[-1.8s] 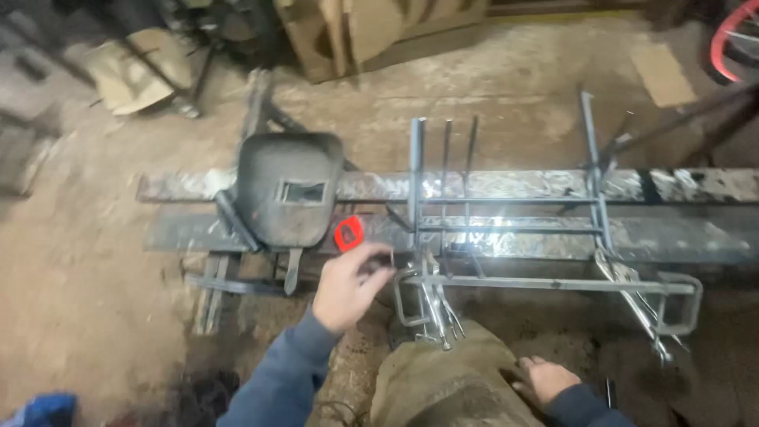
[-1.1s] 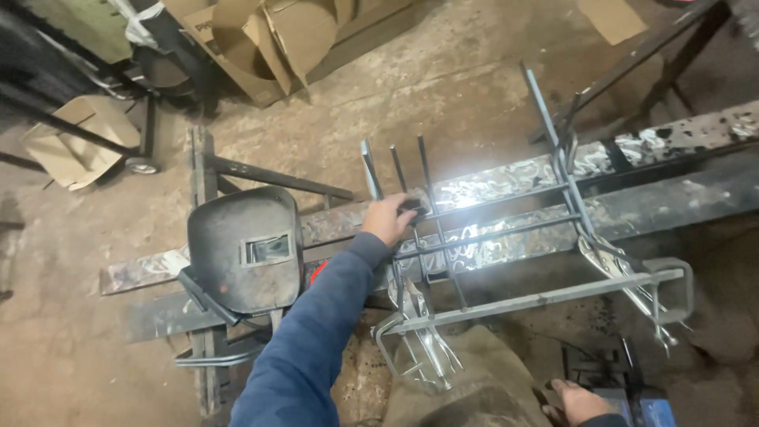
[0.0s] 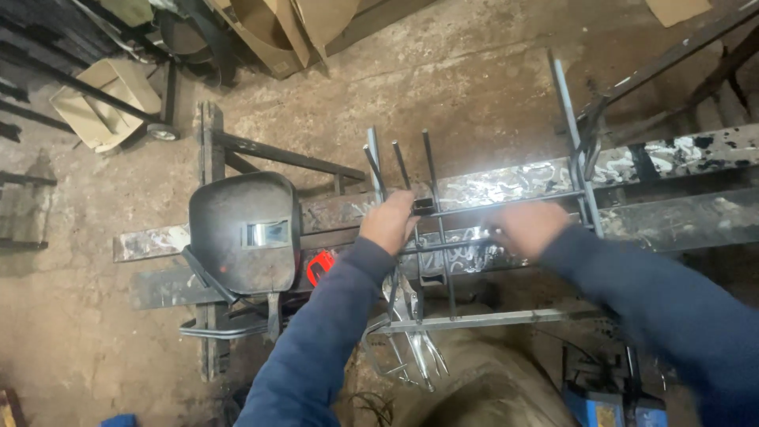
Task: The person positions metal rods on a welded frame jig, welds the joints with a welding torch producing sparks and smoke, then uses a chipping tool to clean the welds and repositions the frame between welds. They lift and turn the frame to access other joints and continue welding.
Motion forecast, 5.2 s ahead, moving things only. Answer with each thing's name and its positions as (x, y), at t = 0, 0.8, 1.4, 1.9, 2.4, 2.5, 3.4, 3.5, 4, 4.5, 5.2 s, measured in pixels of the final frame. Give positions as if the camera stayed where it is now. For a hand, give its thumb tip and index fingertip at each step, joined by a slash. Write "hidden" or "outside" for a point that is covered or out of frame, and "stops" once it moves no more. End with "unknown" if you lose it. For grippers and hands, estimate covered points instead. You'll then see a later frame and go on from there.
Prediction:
small black metal spacer block: (422, 206) (405, 200) stops
black and white welding electrode holder: (200, 269) (200, 269) (200, 269) (200, 269) (200, 269) (200, 269) (200, 269) (200, 269) (200, 269) (200, 269) (177, 269)
left hand: (418, 219)/(412, 198) (363, 288)/(356, 274) (368, 330)/(363, 318) (369, 335)/(360, 327) (447, 344)/(436, 329) (440, 346)/(429, 332) (416, 355)/(399, 349) (372, 342)/(360, 337) (288, 336)/(281, 338) (246, 319)/(244, 321) (214, 278)/(202, 290)
right hand: (492, 234)/(489, 231) (440, 211)/(442, 209) (447, 255)/(436, 208) (443, 258)/(436, 205) (443, 256)/(434, 204) (444, 257)/(435, 205) (445, 255)/(435, 204) (445, 255)/(435, 203) (445, 256)/(440, 204) (444, 253)/(435, 201) (450, 250)/(444, 198)

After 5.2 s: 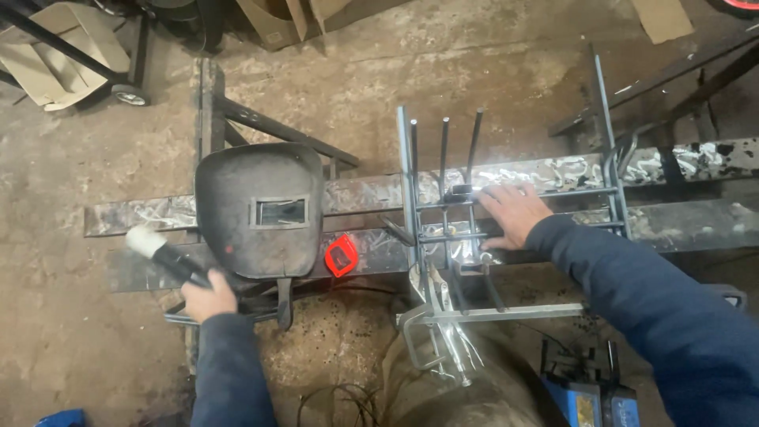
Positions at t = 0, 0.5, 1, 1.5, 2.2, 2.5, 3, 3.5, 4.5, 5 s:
black and white welding electrode holder: (173, 260) (269, 355) (402, 280) (418, 267) (440, 256) (410, 244) (360, 266) (397, 263) (439, 260) (438, 257)
left hand: (213, 270)/(198, 282) (306, 359)/(293, 349) (375, 296)/(374, 276) (390, 285)/(387, 266) (406, 273)/(402, 261) (384, 272)/(383, 258) (346, 292)/(348, 281) (373, 289)/(369, 273) (406, 277)/(397, 264) (405, 275)/(397, 260)
right hand: (482, 249)/(478, 194) (503, 319)/(508, 294) (507, 306)/(516, 289) (512, 301)/(522, 285) (524, 303)/(533, 289) (523, 268)/(532, 250) (486, 271)/(479, 246) (511, 279)/(520, 266) (516, 310)/(518, 294) (513, 311)/(515, 296)

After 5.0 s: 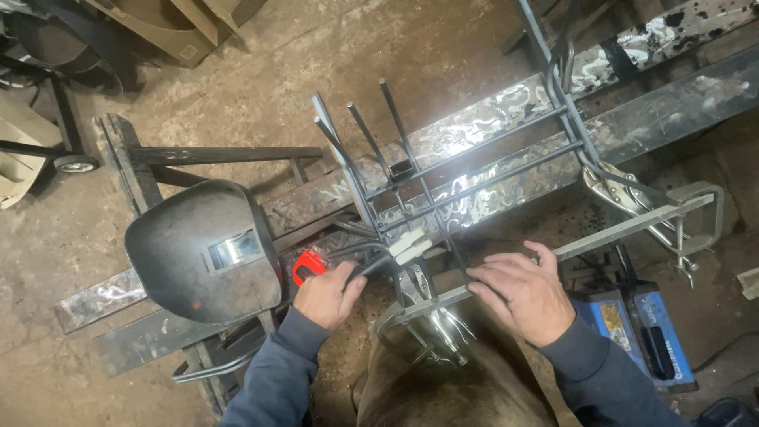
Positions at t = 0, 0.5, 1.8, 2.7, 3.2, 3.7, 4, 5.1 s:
black and white welding electrode holder: (384, 260) (362, 237) (362, 235) (363, 236) (358, 238) (366, 233) (366, 234) (361, 239)
left hand: (363, 282)/(352, 268) (353, 275)/(340, 254) (352, 266)/(343, 249) (354, 265)/(346, 247) (355, 265)/(345, 240) (356, 266)/(346, 245) (356, 266)/(347, 245) (359, 264)/(353, 244)

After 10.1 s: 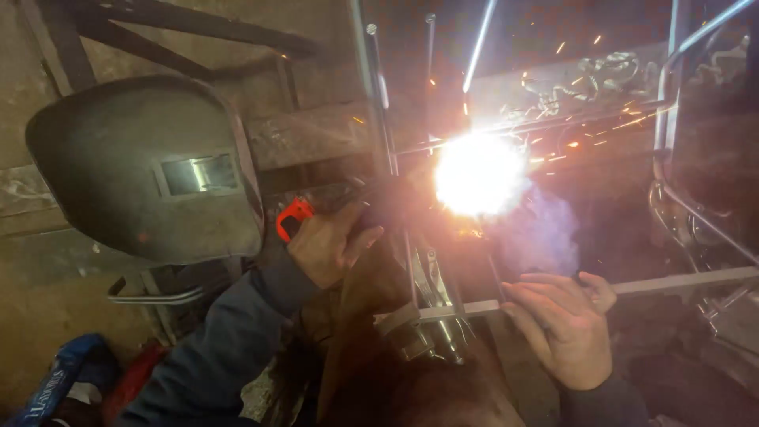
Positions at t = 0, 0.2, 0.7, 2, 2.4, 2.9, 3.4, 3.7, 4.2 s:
black and white welding electrode holder: (389, 199) (386, 199) (388, 199) (393, 194) (391, 196) (368, 212) (340, 284) (329, 334) (320, 366)
bent dark metal rod: hidden hidden hidden (463, 156) (464, 156) (465, 159) (491, 217) stops
left hand: (378, 234)/(370, 201) (376, 234)/(367, 200) (378, 236)/(367, 202) (371, 236)/(359, 208) (368, 237)/(357, 212) (360, 265)/(350, 236) (352, 332)/(336, 306) (357, 379)/(344, 362) (352, 403)/(334, 388)
right hand: (509, 307)/(511, 287) (510, 307)/(510, 288) (510, 306)/(509, 286) (507, 305)/(510, 284) (508, 298)/(511, 281) (513, 291)/(514, 274) (573, 286)/(584, 251) (494, 149)/(486, 107) (463, 158)/(462, 117)

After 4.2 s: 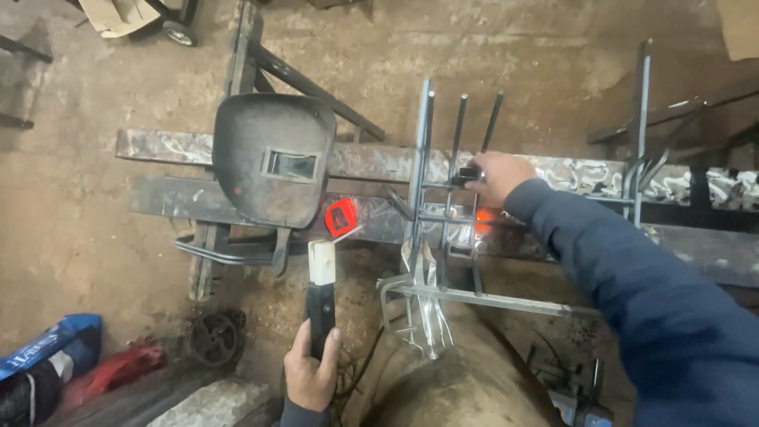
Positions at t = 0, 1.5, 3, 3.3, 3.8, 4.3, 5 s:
small black metal spacer block: (468, 174) (481, 108) (464, 169) (462, 169) (462, 165) (457, 177) (457, 177)
black and white welding electrode holder: (321, 294) (322, 291) (322, 291) (324, 290) (319, 294) (308, 291) (230, 350)
left hand: (334, 330)/(324, 319) (337, 328)/(328, 316) (334, 327)/(324, 310) (336, 327)/(326, 310) (332, 332)/(322, 319) (328, 330)/(323, 323) (256, 358)/(260, 355)
right hand: (468, 188)/(474, 162) (486, 115)/(495, 94) (478, 173)/(483, 153) (475, 174)/(480, 152) (488, 163)/(500, 145) (496, 163)/(516, 148) (310, 292)/(330, 274)

